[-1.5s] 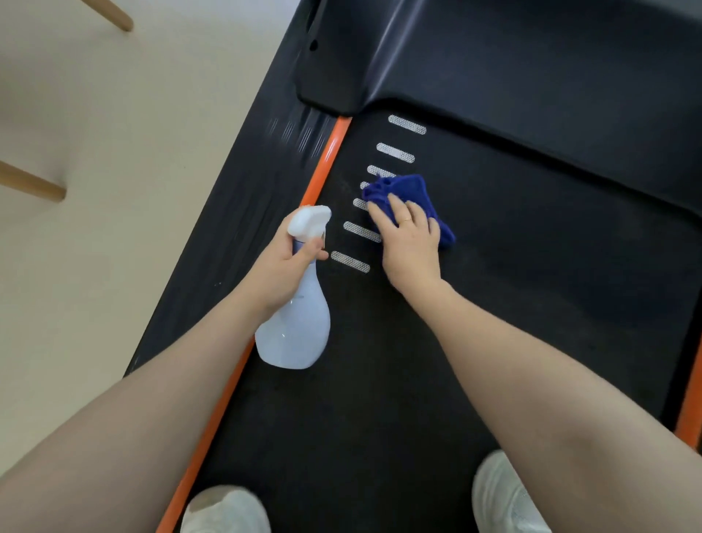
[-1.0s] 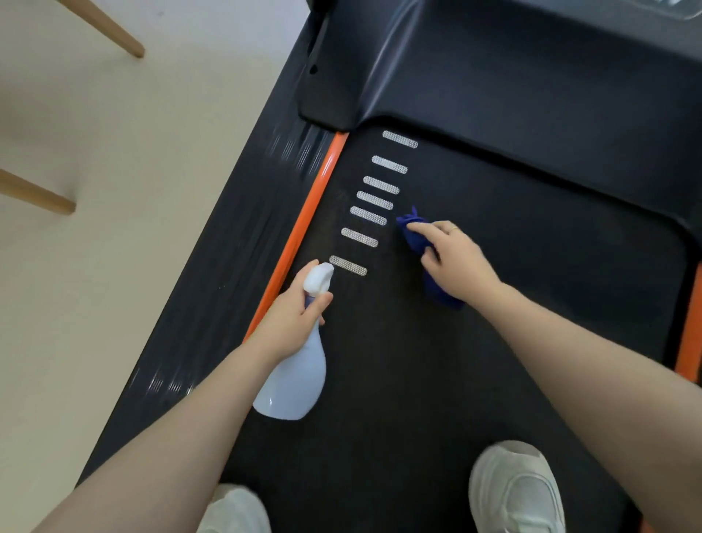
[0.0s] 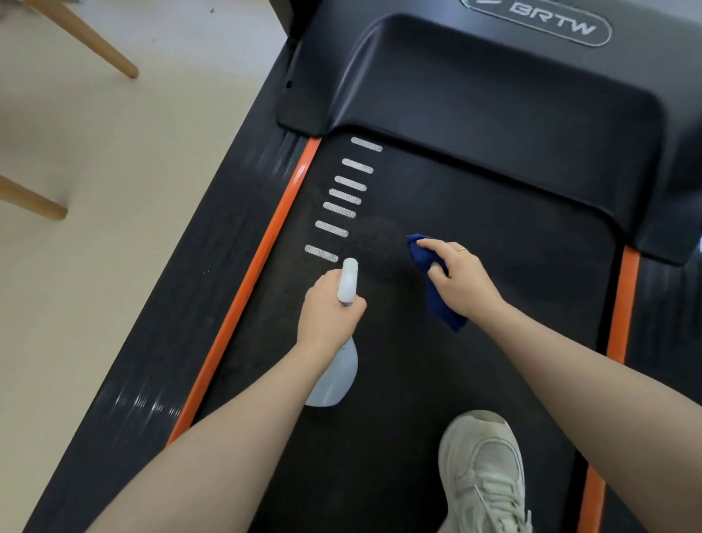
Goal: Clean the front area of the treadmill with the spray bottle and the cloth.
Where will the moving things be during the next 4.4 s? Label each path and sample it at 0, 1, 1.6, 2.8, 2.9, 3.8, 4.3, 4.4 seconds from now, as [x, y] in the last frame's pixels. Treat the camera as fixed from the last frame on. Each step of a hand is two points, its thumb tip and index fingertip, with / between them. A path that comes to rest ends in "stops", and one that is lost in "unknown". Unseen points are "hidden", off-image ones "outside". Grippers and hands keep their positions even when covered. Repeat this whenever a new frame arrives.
white spray bottle: [338, 349] [333, 324] [270, 275] [262, 272] [263, 272] [288, 284] [295, 284] [298, 285]
blue cloth: [432, 279] [417, 257] [350, 206] [306, 220] [328, 192] [372, 211] [377, 217] [366, 252]
left hand: [350, 298]/[350, 292] [344, 277]/[337, 277] [271, 234]/[278, 218] [266, 236]/[270, 224] [267, 237]/[271, 223] [304, 244]/[308, 231] [316, 247]/[325, 225] [320, 246]/[327, 228]
right hand: [434, 262]/[419, 237] [421, 258]/[411, 232] [360, 240]/[337, 214] [316, 249]/[293, 233] [336, 221]/[317, 198] [381, 242]/[360, 216] [384, 261]/[361, 228] [382, 295]/[352, 269]

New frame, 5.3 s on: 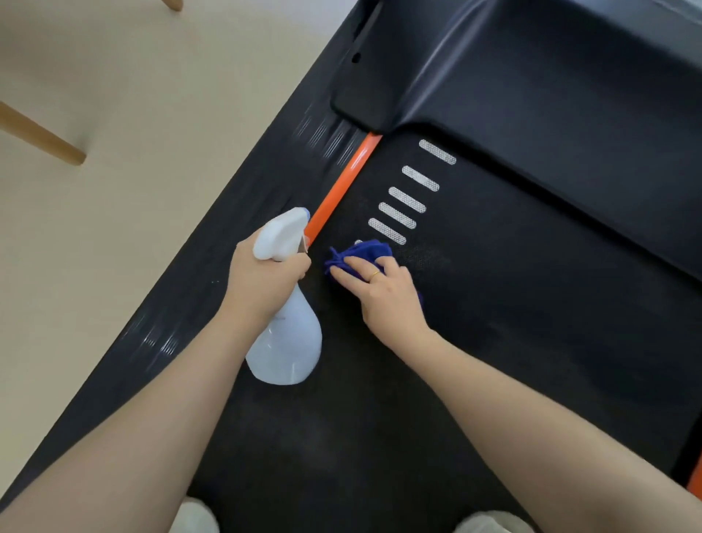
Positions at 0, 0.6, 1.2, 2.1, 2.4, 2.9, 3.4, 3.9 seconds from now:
white spray bottle: [287, 313] [288, 314] [317, 343] [381, 370] [440, 396] [509, 420] [470, 334] [454, 333]
blue cloth: [363, 256] [373, 207] [402, 303] [491, 316] [636, 375] [675, 426] [490, 331] [486, 319]
left hand: [307, 260]/[306, 237] [313, 252]/[305, 233] [357, 280]/[351, 249] [452, 343]/[438, 328] [513, 382]/[506, 380] [588, 400]/[583, 396] [510, 279]/[512, 270] [502, 279]/[502, 261]
right hand: [368, 300]/[341, 270] [369, 239]/[351, 210] [411, 347]/[384, 323] [499, 328]/[475, 301] [648, 366]/[639, 329] [699, 422]/[701, 383] [474, 367]/[456, 321] [479, 371]/[460, 332]

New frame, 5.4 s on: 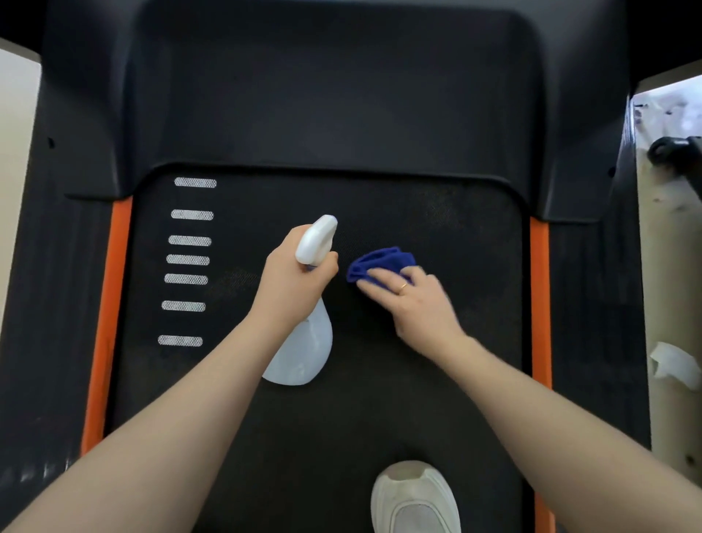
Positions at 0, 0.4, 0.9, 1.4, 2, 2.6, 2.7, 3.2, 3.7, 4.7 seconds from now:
white spray bottle: [307, 319] [286, 352] [251, 369] [260, 374] [290, 376] [293, 374] [295, 375] [300, 383] [305, 385] [369, 383]
blue cloth: [383, 265] [353, 322] [321, 308] [373, 265] [452, 289] [431, 298] [389, 332] [430, 296] [462, 321] [468, 287]
left hand: [328, 254]/[325, 233] [301, 284]/[296, 265] [260, 298]/[256, 282] [280, 299]/[275, 283] [328, 312]/[330, 296] [334, 312]/[335, 298] [335, 313]/[337, 296] [352, 323]/[340, 296] [400, 376]/[404, 351] [424, 322]/[412, 301]
right hand: [399, 305]/[368, 281] [370, 379]/[336, 344] [325, 338]/[288, 315] [382, 312]/[351, 280] [445, 340]/[425, 289] [427, 339]/[406, 304] [396, 374]/[370, 342] [424, 347]/[407, 299] [472, 346]/[456, 307] [477, 324]/[459, 280]

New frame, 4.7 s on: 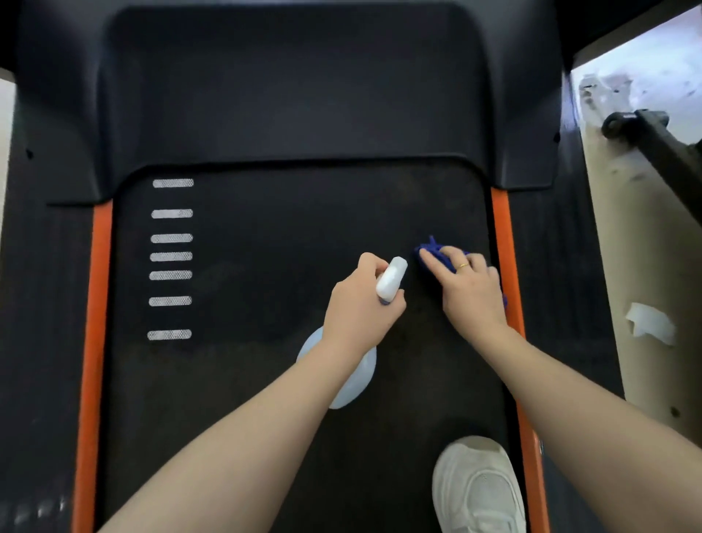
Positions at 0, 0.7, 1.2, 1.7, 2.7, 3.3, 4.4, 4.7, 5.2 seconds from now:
white spray bottle: [352, 351] [346, 338] [347, 341] [341, 372] [338, 382] [373, 305] [353, 256] [335, 258] [334, 264]
blue cloth: [441, 258] [434, 254] [453, 224] [451, 257] [463, 273] [455, 187] [390, 177] [364, 177] [385, 174]
left hand: [399, 288]/[385, 270] [411, 284]/[398, 272] [402, 288]/[389, 277] [385, 311]/[372, 297] [383, 318]/[368, 304] [396, 240]/[377, 232] [354, 187]/[335, 181] [331, 192]/[311, 186] [342, 197]/[321, 185]
right hand: [453, 293]/[431, 252] [438, 294]/[416, 262] [458, 255]/[439, 218] [441, 300]/[426, 256] [467, 304]/[446, 274] [459, 216]/[450, 184] [389, 200]/[376, 184] [354, 206]/[341, 193] [377, 216]/[361, 183]

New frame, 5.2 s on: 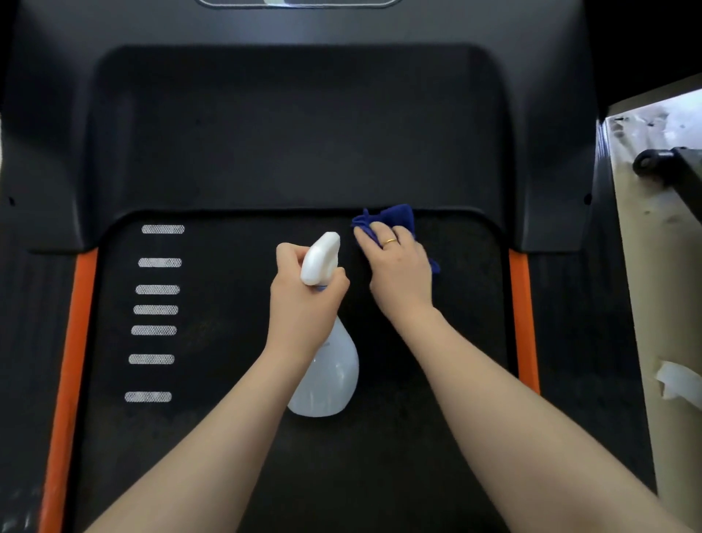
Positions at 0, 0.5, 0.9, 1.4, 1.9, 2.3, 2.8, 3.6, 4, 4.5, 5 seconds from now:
white spray bottle: [326, 342] [340, 350] [348, 375] [346, 417] [402, 417] [459, 385] [444, 389] [444, 368] [446, 367] [450, 375] [423, 403]
blue cloth: [392, 225] [428, 239] [430, 260] [411, 337] [567, 357] [657, 387] [562, 328] [564, 276] [586, 348] [589, 331] [581, 308]
left hand: [339, 264]/[315, 251] [363, 277]/[344, 262] [379, 301]/[359, 287] [382, 341]/[362, 326] [469, 362]/[456, 342] [557, 381]/[560, 360] [515, 337]/[502, 312] [511, 310]/[495, 285] [510, 312]/[497, 288] [524, 329]/[516, 303] [491, 349]/[478, 329]
right hand: [381, 270]/[365, 234] [415, 288]/[399, 249] [431, 323]/[402, 282] [433, 377]/[401, 359] [584, 360]/[564, 311] [675, 392]/[670, 343] [557, 365]/[524, 331] [556, 300]/[529, 272] [562, 387]/[542, 362] [573, 371]/[546, 348] [556, 343]/[535, 327]

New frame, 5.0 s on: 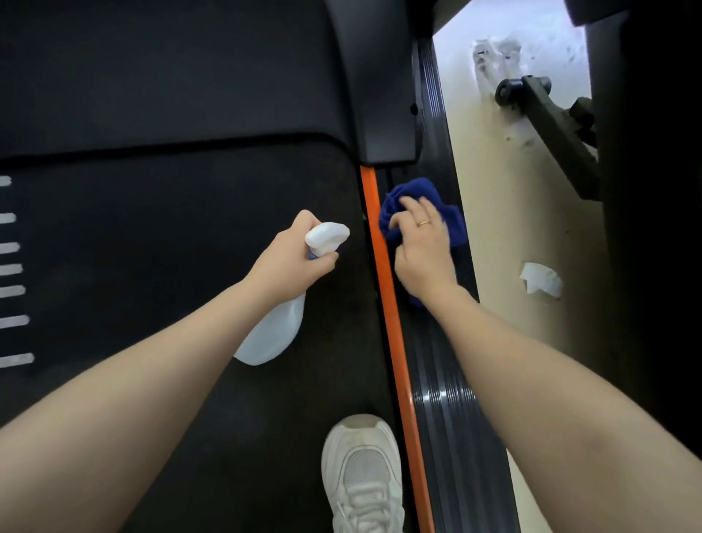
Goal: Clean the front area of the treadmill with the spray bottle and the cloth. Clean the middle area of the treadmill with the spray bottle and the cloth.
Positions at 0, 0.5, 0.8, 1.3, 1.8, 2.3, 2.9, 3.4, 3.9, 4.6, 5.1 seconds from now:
white spray bottle: [283, 308] [103, 387] outside outside outside outside outside outside outside outside outside
blue cloth: [421, 210] [211, 300] [33, 349] outside outside outside outside outside outside outside [53, 398]
left hand: [338, 251]/[326, 235] [119, 306]/[88, 296] outside outside outside outside outside outside outside outside outside
right hand: [405, 243]/[392, 234] [219, 288]/[185, 272] [13, 329]/outside outside outside outside outside outside outside outside [23, 384]/[13, 353]

